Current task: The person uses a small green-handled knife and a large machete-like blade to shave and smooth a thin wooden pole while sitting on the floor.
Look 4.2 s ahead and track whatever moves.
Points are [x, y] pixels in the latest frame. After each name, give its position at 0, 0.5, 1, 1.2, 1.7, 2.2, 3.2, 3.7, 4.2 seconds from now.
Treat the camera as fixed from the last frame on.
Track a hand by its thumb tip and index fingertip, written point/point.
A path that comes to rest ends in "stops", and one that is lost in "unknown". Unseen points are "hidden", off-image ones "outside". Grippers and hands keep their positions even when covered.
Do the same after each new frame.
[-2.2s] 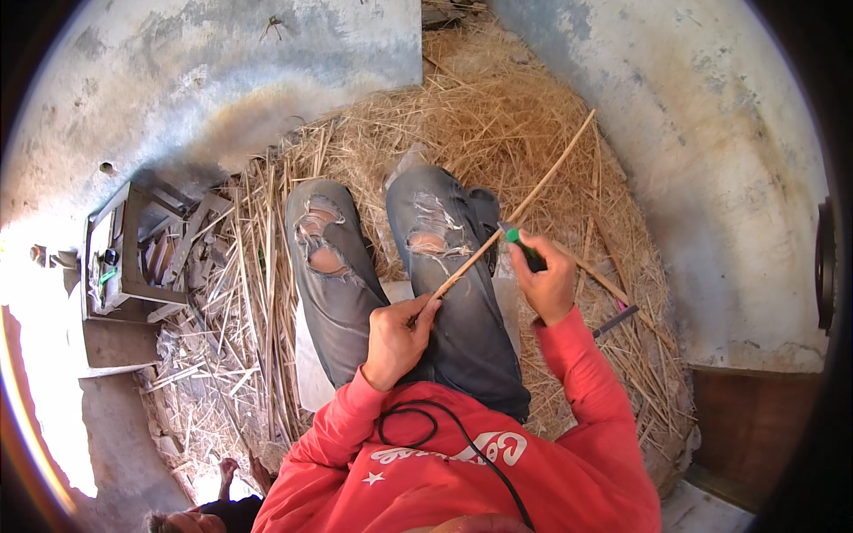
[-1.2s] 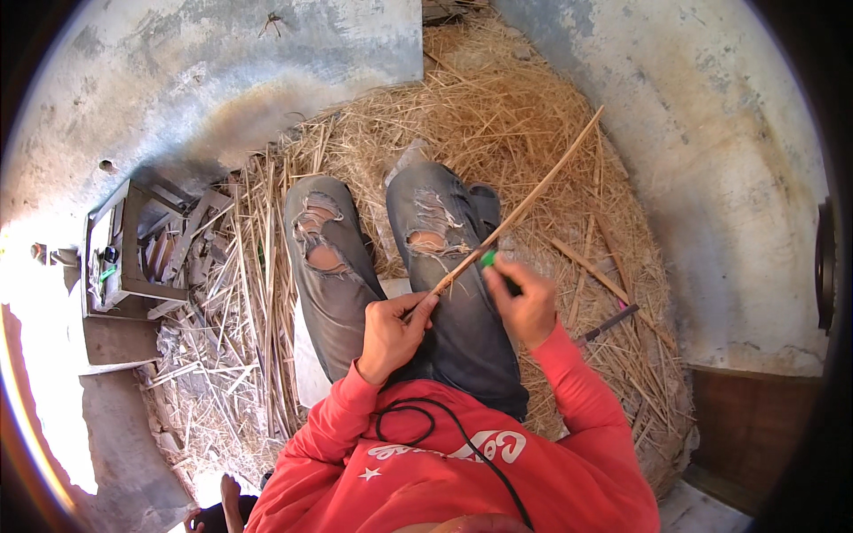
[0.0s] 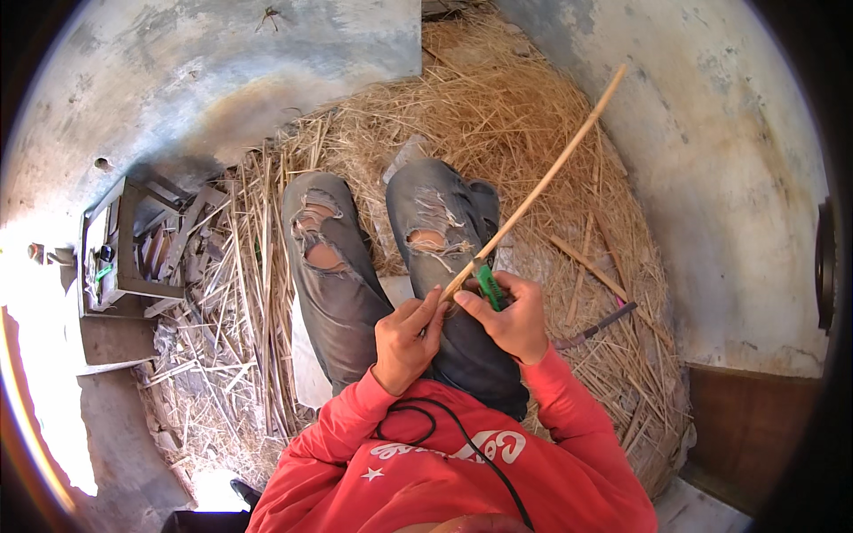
thin shaved wooden stick: [538, 191] [525, 176] [536, 184] [541, 189] [520, 196] [242, 187] [268, 277] hidden hidden
small green-handled knife: [489, 285] [564, 253] [528, 262] [511, 255] [546, 218] [564, 252] [560, 291] [562, 308] [540, 317]
left hand: [442, 308]/[440, 289] [434, 301]/[431, 283] [436, 315]/[446, 309] [439, 324]/[456, 328] [415, 340]/[435, 352] [260, 333]/[270, 329] [292, 401]/[285, 400] [287, 393]/[267, 381] [276, 390]/[267, 380]
right hand: [465, 291]/[475, 292] [540, 249]/[541, 252] [503, 265]/[510, 251] [483, 260]/[484, 257] [535, 200]/[522, 209] [562, 244]/[561, 247] [555, 284]/[560, 290] [555, 311]/[560, 315] [536, 327]/[544, 320]

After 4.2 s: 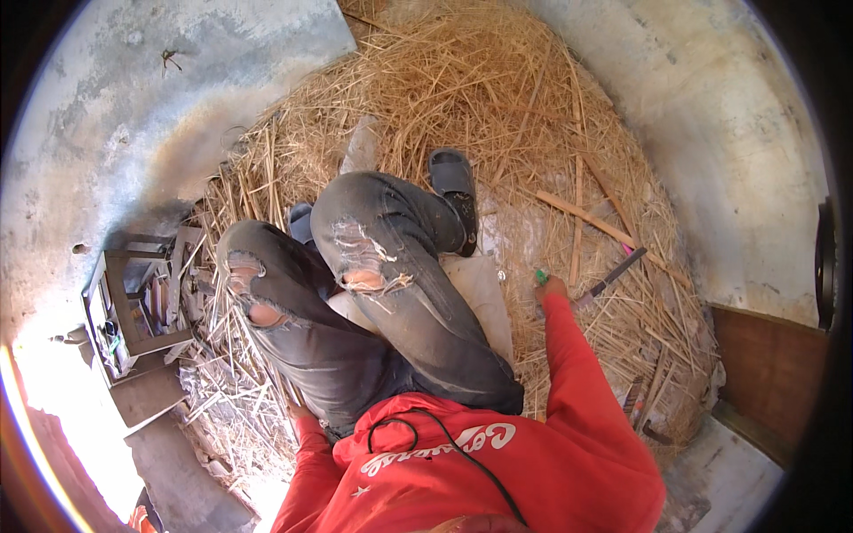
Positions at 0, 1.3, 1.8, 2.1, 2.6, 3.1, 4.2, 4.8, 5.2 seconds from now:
small green-handled knife: [541, 277] [532, 136] [528, 133] [537, 133] [456, 150] [291, 395] [540, 270] hidden hidden
long bamboo slat: hidden [238, 297] [235, 290] [237, 285] [183, 314] [124, 378] [142, 106] [214, 19] [177, 52]
left hand: [297, 402]/[287, 395] [276, 380]/[262, 380] [278, 362]/[268, 358] [270, 353]/[270, 356] [228, 387]/[233, 387] [183, 446]/[188, 430] unknown
right hand: [539, 289]/[547, 280] [523, 143]/[536, 142] [520, 137]/[533, 138] [529, 142]/[531, 147] [423, 117]/[420, 107] [284, 421]/[277, 401] [529, 273]/[539, 268] [517, 277]/[514, 277] [524, 283]/[540, 276]

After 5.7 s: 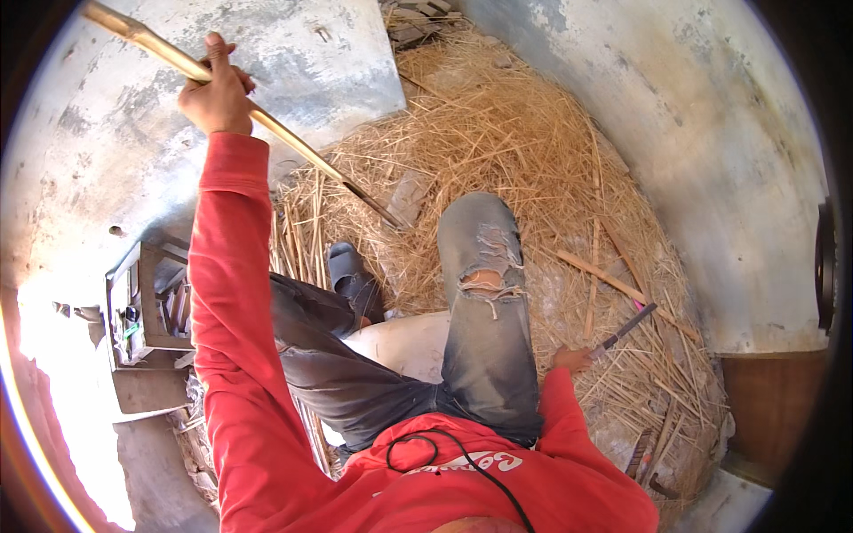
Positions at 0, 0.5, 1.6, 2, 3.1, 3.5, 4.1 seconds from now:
long bamboo slat: [248, 108] [281, 109] [280, 42] [282, 42] [283, 43] [277, 43] [284, 24]
large machete blade: [618, 334] [623, 337] outside outside outside outside hidden
left hand: [217, 34]/[236, 53] [206, 35]/[236, 37] [296, 55]/[307, 69] [298, 56]/[310, 77] [299, 54]/[306, 68] [301, 56]/[304, 67] [301, 36]/[300, 45]
right hand: [566, 348]/[592, 349] [594, 350]/[602, 354] [591, 134]/[575, 59] unknown

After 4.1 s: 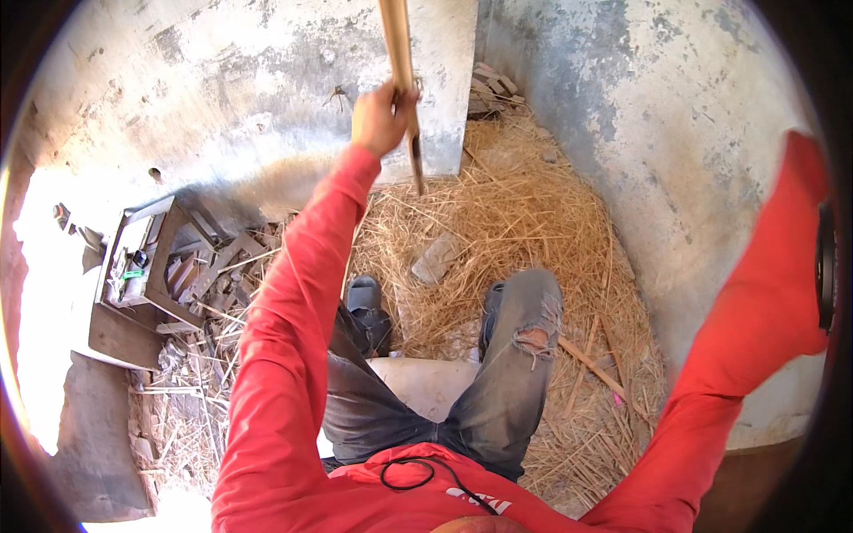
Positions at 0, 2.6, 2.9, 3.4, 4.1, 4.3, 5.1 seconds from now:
long bamboo slat: [403, 73] [410, 95] [410, 70] [432, 31] [412, 42] [408, 44] [345, 82]
large machete blade: hidden hidden [504, 54] hidden hidden hidden [401, 121]
left hand: [415, 91]/[407, 97] [342, 189]/[320, 175] [319, 197]/[298, 187] [327, 192]/[305, 180] [323, 197]/[302, 185] [332, 191]/[311, 178] outside

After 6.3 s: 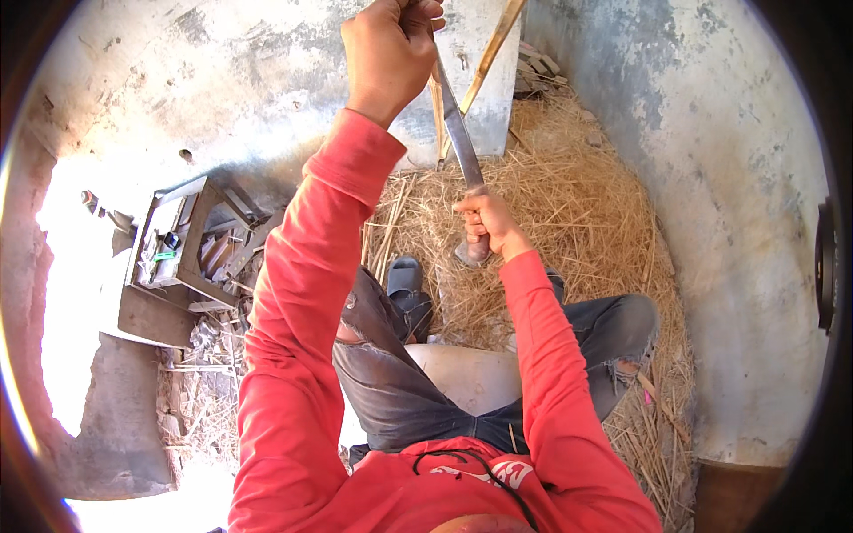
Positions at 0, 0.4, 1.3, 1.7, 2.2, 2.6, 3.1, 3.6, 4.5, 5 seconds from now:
long bamboo slat: [436, 83] [418, 70] [373, 83] [352, 92] [366, 89] [367, 93] [369, 97] [378, 96] [359, 124] [292, 151]
large machete blade: [461, 144] [458, 102] [422, 157] [411, 222] [410, 200] [434, 188] [440, 214] [437, 206] [450, 220] [431, 204]
narrow bamboo strip: [493, 47] hidden hidden [375, 82] [399, 76] [400, 82] [401, 88] [396, 95] [408, 111] [318, 111]
left hand: [423, 7]/[436, 4] outside outside outside outside unknown
right hand: [458, 199]/[466, 207] [474, 147]/[486, 185] [464, 204]/[478, 238] [427, 240]/[433, 266] [432, 230]/[429, 267] [449, 217]/[461, 257] [450, 247]/[449, 276] [443, 232]/[450, 260] [455, 242]/[456, 267] [443, 231]/[457, 249]

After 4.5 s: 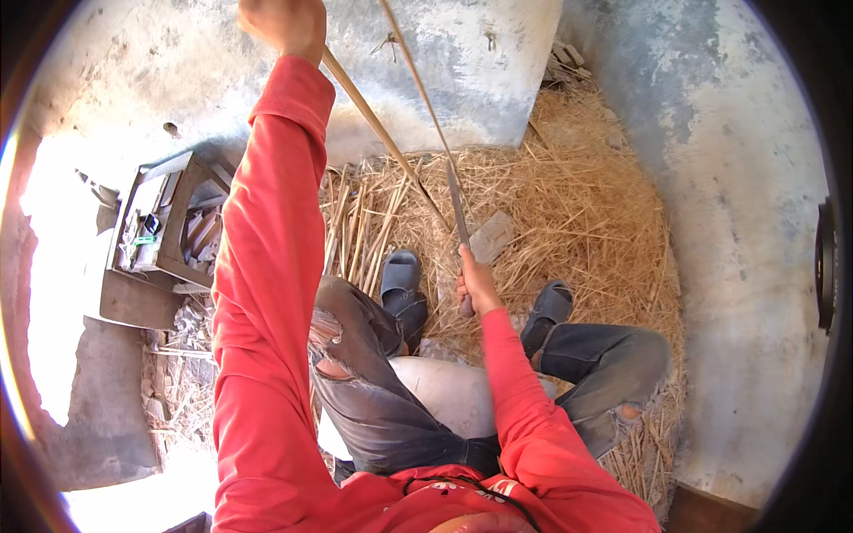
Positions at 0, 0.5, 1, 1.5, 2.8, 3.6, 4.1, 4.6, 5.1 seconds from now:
long bamboo slat: [363, 107] [280, 133] [137, 295] [104, 287] [420, 130] [448, 125] [464, 119] [458, 122] [465, 113]
large machete blade: [460, 220] [443, 209] [410, 166] [638, 214] [550, 212] [490, 232] [596, 183] [588, 192] [502, 275]
narrow bamboo strip: [422, 91] [313, 87] [344, 68] hidden hidden hidden hidden hidden hidden
left hand: outside [150, 72]/[174, 66] [25, 328]/[35, 310] unknown
right hand: [463, 246]/[462, 274] [454, 243]/[468, 264] [410, 201]/[423, 216] [608, 233]/[597, 251] [533, 280]/[517, 301] [497, 296]/[491, 319] [545, 265]/[523, 287] [543, 276]/[519, 299] [520, 297]/[505, 321]

